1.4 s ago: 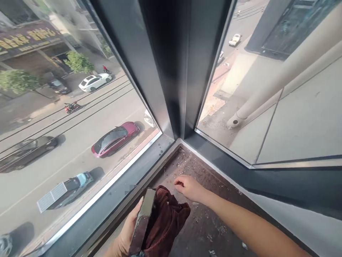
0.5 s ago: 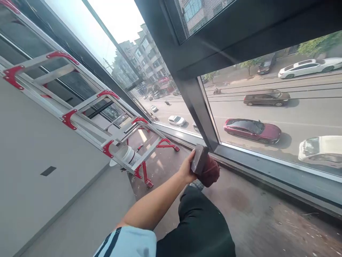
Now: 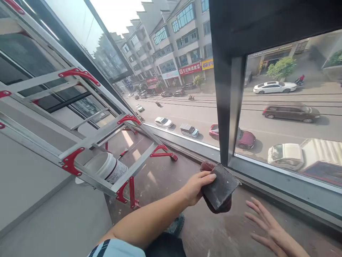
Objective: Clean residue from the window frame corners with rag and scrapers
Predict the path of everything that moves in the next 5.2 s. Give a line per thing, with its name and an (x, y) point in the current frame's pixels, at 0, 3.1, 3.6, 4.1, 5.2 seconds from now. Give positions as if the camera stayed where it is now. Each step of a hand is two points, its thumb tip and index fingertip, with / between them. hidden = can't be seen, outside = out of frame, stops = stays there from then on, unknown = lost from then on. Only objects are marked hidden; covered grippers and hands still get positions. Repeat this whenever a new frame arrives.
maroon rag with grey sanding block: (218, 188) hidden hidden outside outside

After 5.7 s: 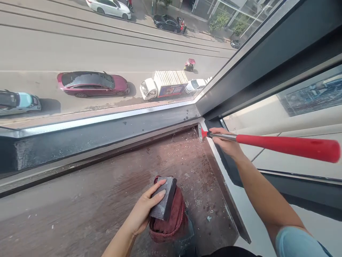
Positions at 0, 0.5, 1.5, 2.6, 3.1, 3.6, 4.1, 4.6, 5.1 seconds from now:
long red-handled scraper: (243, 139) (240, 115) (258, 147) (240, 173) (205, 179) (220, 180) (253, 174) (260, 186) (264, 201)
left hand: (165, 191)/(165, 182) (167, 195)/(168, 186) (168, 193)/(168, 184) (168, 192)/(169, 184) (169, 193)/(170, 184) (170, 192)/(170, 183) stops
right hand: (215, 138)/(210, 134) (215, 125)/(215, 123) (226, 141)/(231, 140) (220, 158)/(221, 157) (208, 160)/(207, 161) (213, 160)/(211, 160) (226, 157)/(225, 155) (231, 168)/(230, 167) (233, 175)/(231, 173)

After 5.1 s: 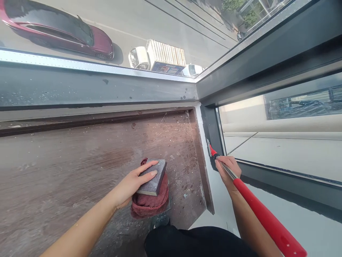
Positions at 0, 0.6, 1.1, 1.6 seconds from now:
maroon rag with grey sanding block: (151, 187) (152, 188) (163, 186) (163, 185)
long red-handled scraper: (239, 185) (240, 183) (244, 196) (243, 200)
left hand: (156, 170)/(157, 163) (160, 172)/(159, 164) (173, 171)/(171, 164) (174, 172)/(172, 164)
right hand: (216, 161)/(216, 159) (217, 161)/(218, 160) (221, 170)/(220, 167) (221, 173)/(220, 171)

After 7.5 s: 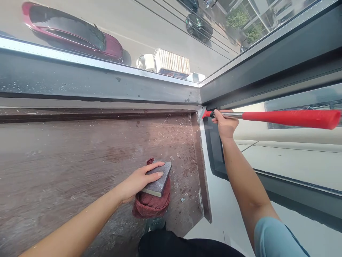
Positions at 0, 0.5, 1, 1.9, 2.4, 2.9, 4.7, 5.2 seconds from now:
long red-handled scraper: (248, 116) (245, 126) (239, 124) (246, 104) (240, 103) (222, 138) (247, 78) (232, 73)
right hand: (218, 111)/(220, 113) (221, 109)/(221, 113) (215, 108)/(216, 112) (217, 101)/(219, 102) (214, 99)/(215, 101) (206, 120)/(207, 118) (222, 99)/(225, 95) (218, 97)/(220, 90)

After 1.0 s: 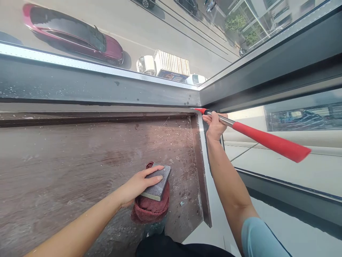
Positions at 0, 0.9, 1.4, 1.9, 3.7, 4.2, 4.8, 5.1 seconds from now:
long red-handled scraper: (238, 127) (246, 107) (239, 106) (221, 141) (247, 81) (232, 76) (233, 75) (232, 81)
right hand: (214, 111)/(215, 115) (217, 104)/(218, 105) (213, 101)/(215, 104) (205, 122)/(207, 121) (222, 102)/(224, 98) (217, 100)/(220, 93) (218, 100)/(219, 93) (216, 103)/(218, 98)

